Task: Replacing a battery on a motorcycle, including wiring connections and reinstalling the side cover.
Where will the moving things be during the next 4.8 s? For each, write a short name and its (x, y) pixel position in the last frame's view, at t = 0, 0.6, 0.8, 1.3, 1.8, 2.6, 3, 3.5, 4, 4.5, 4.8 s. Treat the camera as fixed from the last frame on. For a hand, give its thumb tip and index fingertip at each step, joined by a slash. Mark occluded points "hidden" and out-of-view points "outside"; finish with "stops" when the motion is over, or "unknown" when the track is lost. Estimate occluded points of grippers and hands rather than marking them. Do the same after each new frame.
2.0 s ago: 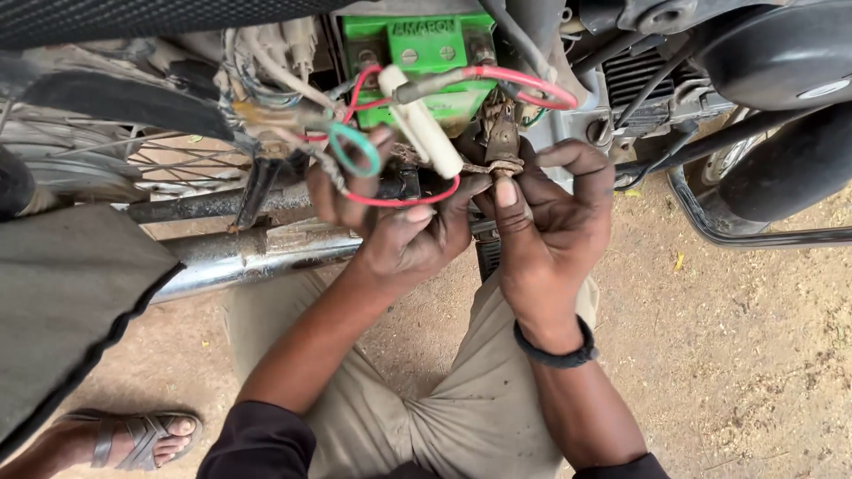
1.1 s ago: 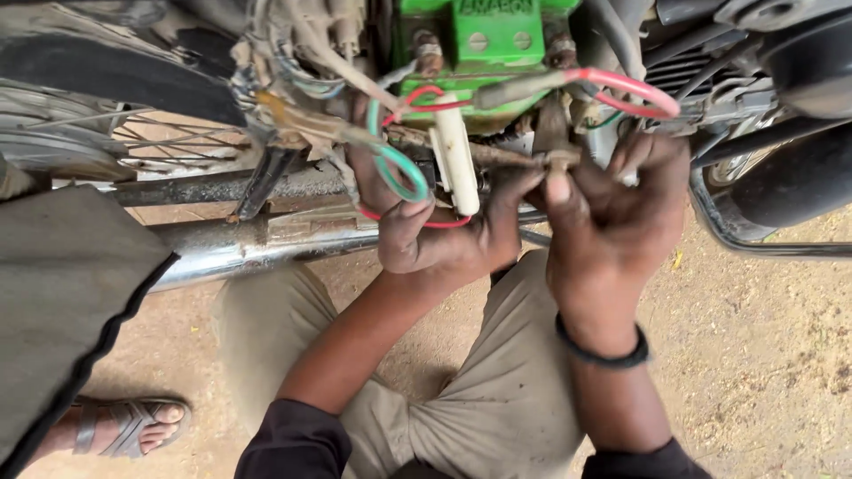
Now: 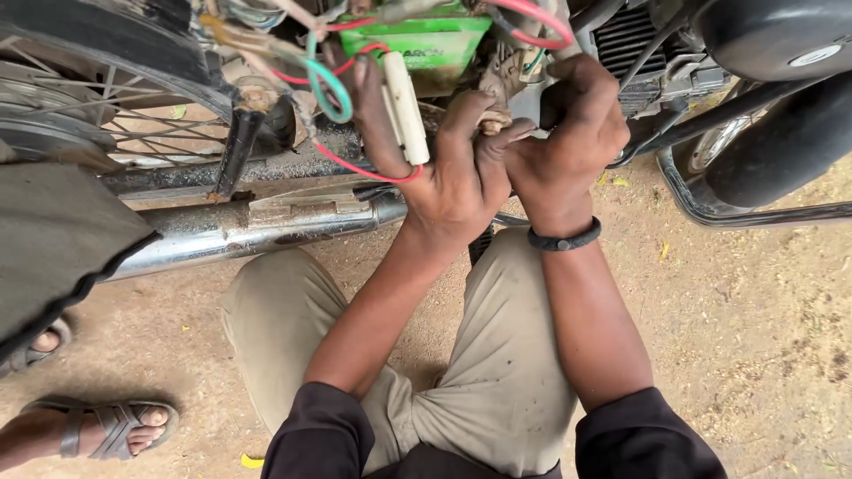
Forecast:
twisted brown battery strap: (459, 117) (462, 97) (452, 97) (450, 108) (474, 104) (451, 97) (458, 88) (465, 77) (483, 33) hidden hidden
left hand: (511, 129)/(477, 85) (524, 86)/(445, 66) (510, 102)/(462, 74) (496, 95)/(413, 58) (429, 98)/(426, 79) (429, 81)/(374, 14) (437, 94)/(366, 54) (461, 94)/(413, 30) (451, 258)/(467, 210) outside unknown
right hand: (505, 86)/(557, 61) (509, 95)/(566, 88) (514, 89)/(566, 77) (507, 92)/(538, 84) (526, 92)/(527, 95) (484, 66)/(528, 84) (491, 60)/(529, 94) (489, 86)/(525, 102) (475, 243)/(462, 233) (551, 411)/(532, 396) outside

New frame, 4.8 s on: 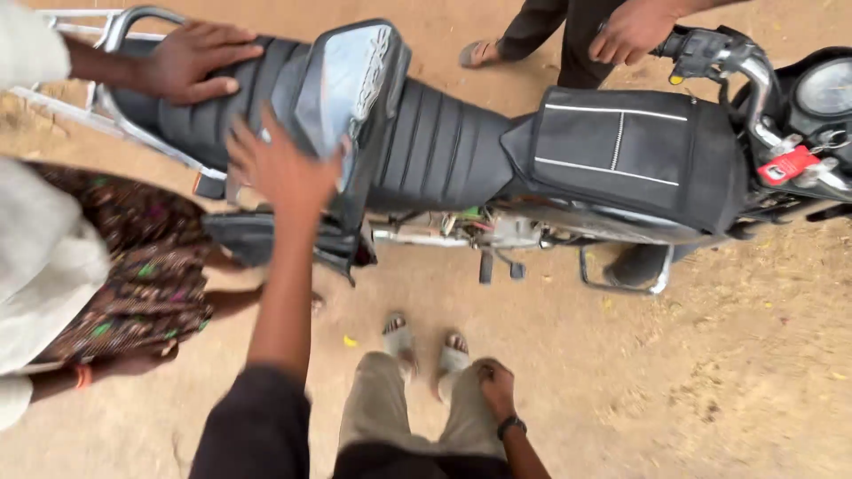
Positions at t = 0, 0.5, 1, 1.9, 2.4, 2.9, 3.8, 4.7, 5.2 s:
black and blue side cover: (349, 106) (358, 158) (386, 164) (369, 170) (383, 150) (389, 138) (407, 168) (448, 297) (462, 272)
key with red tag: (791, 162) (791, 162) (741, 162) (683, 84) (479, 191) (472, 216) (460, 258) (491, 354) hidden
left hand: (343, 141)/(264, 109) (374, 209)/(370, 222) (453, 193)/(464, 200) (391, 213)/(393, 209) (405, 194)/(414, 207) (409, 184)/(414, 204) (394, 214)/(388, 193) (447, 271)/(443, 255) (434, 260)/(418, 236)
right hand: (479, 372)/(474, 366) (584, 366)/(572, 355) (778, 124)/(797, 135) (712, 70)/(708, 46) (466, 176)/(473, 174) (454, 160)/(461, 158) (463, 213)/(459, 219) (473, 307)/(505, 290) (488, 286)/(495, 277)

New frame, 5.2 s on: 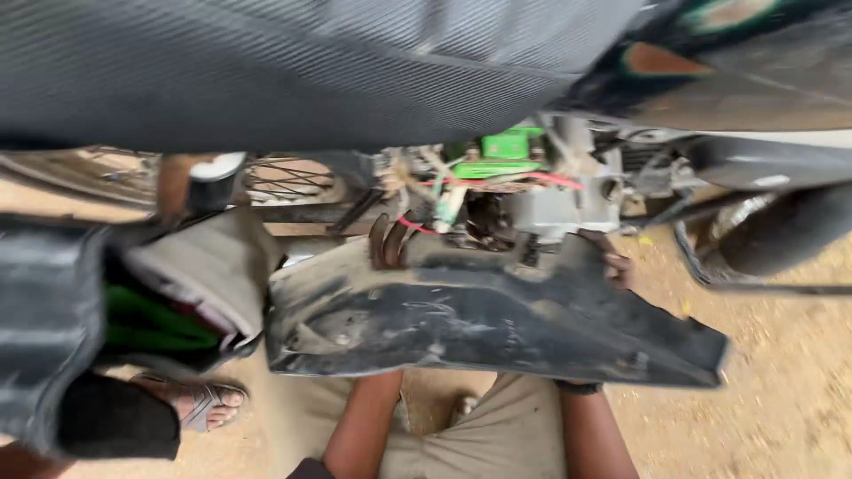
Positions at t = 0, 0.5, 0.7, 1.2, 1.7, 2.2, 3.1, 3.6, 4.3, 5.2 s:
black and blue side cover: (479, 313) (519, 302) (496, 285) (491, 256) (490, 245) (482, 239) (500, 233) (503, 238) (496, 220) (506, 215)
key with red tag: hidden hidden hidden (481, 337) hidden hidden hidden (540, 372) stops
left hand: (422, 306)/(381, 250) (378, 335)/(298, 250) (375, 336)/(270, 250) (365, 243)/(273, 182) (364, 212)/(285, 194) (342, 220)/(282, 214) (401, 243)/(294, 219) (370, 222)/(274, 219) (354, 234)/(292, 213) (376, 242)/(349, 190)
right hand: (521, 322)/(534, 306) (532, 297)/(549, 277) (541, 291)/(562, 268) (518, 289)/(621, 261) (520, 285)/(613, 253) (532, 280)/(631, 238) (534, 281)/(612, 238) (526, 281)/(613, 231) (525, 280)/(597, 230) (534, 276)/(591, 223)

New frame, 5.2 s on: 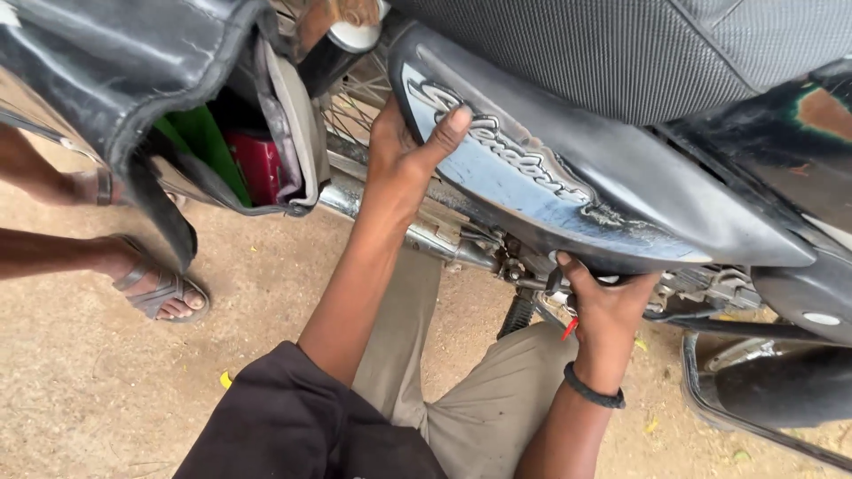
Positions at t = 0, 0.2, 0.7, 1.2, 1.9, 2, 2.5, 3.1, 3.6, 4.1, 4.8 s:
black and blue side cover: (572, 173) (576, 170) (610, 190) (548, 243) (521, 251) (523, 266) (512, 320) (527, 324) (480, 275) (474, 235) (523, 287)
key with red tag: (564, 306) (564, 306) (582, 318) (546, 335) (540, 330) (524, 330) (551, 360) (577, 390) hidden hidden (544, 324)
left hand: (465, 117)/(446, 82) (469, 127)/(449, 89) (544, 179)/(488, 107) (380, 110)/(348, 68) (424, 87)/(413, 56) (441, 99)/(429, 53) (402, 148)/(404, 98) (426, 103)/(437, 80) (384, 70)/(394, 63) outside outside
right hand: (561, 258)/(633, 232) (569, 265)/(635, 238) (594, 296)/(648, 277) (564, 288)/(607, 279) (541, 322)/(589, 316) (539, 330)/(574, 324) (545, 354)/(554, 335) (564, 374)/(565, 348) (609, 355)/(624, 335) (684, 340)/(708, 322) (677, 384)/(707, 363)

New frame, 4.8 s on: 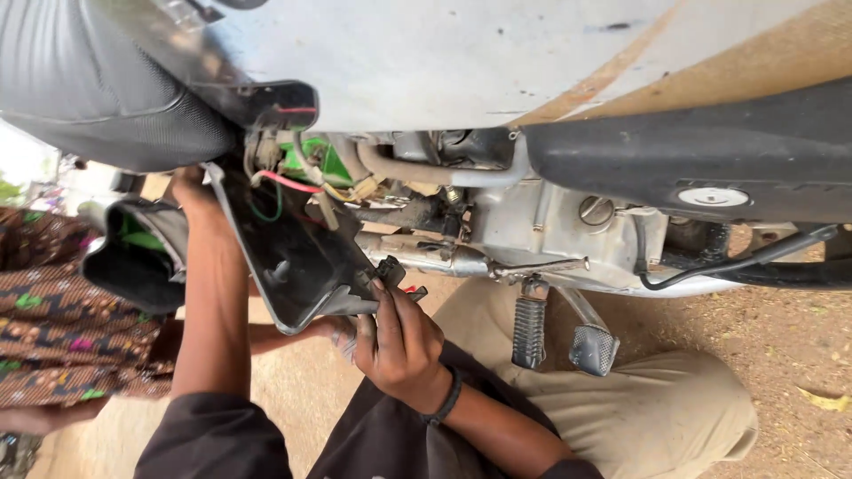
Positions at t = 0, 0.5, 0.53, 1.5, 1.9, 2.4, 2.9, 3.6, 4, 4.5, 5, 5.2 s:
black and blue side cover: (293, 253) (272, 258) (272, 256) (296, 257) (304, 263) (308, 265) (315, 282) (324, 259) (316, 264) (301, 246) (246, 210) (253, 198)
key with red tag: (414, 294) (398, 307) (403, 308) (377, 343) (421, 317) (426, 305) (422, 324) (379, 324) (379, 327) (379, 316) (308, 287) (309, 280)
left hand: (166, 152)/(173, 151) (158, 167)/(172, 162) (155, 170)/(169, 163) (149, 147)/(170, 134) (167, 157)/(189, 142) (178, 190)/(199, 180) (185, 190)/(200, 173) (188, 177)/(202, 165) (178, 198)/(200, 173) (180, 199)/(196, 174) (187, 187)/(162, 183) (193, 175)/(182, 178)
right hand: (366, 308)/(384, 279) (358, 318)/(374, 293) (357, 321)/(373, 294) (384, 334)/(390, 310) (371, 347)/(394, 322) (368, 351)/(397, 322) (365, 362)/(394, 342) (400, 316)/(428, 274) (406, 311)/(418, 269) (429, 302)/(400, 264) (262, 257)/(281, 205) (244, 196)/(304, 215)

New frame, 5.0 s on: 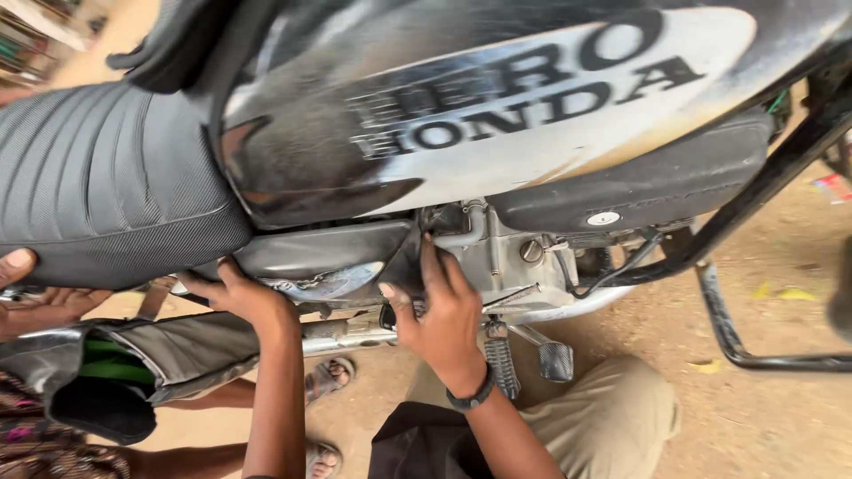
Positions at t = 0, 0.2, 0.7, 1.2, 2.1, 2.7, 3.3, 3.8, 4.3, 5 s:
black and blue side cover: (326, 262) (318, 256) (296, 260) (298, 270) (295, 275) (296, 276) (294, 272) (300, 278) (301, 276) (261, 293)
key with red tag: (389, 318) (385, 314) (325, 314) (303, 295) (303, 291) (310, 293) (308, 297) (316, 302) (311, 293) (261, 325)
left hand: (225, 261)/(179, 266) (224, 252)/(190, 262) (229, 253)/(192, 263) (226, 257)/(196, 263) (202, 273)/(198, 270) (209, 277)/(205, 274) (210, 266)/(192, 264) (211, 272)/(197, 268) (220, 281)/(211, 282) (207, 271)/(208, 262)
right hand: (397, 277)/(423, 231) (355, 241)/(401, 251) (359, 250)/(392, 274) (360, 268)/(389, 279) (362, 279)/(403, 250) (345, 267)/(371, 258) (359, 264)/(388, 246) (384, 275)/(406, 265) (357, 273)/(389, 262) (279, 324)/(327, 293)

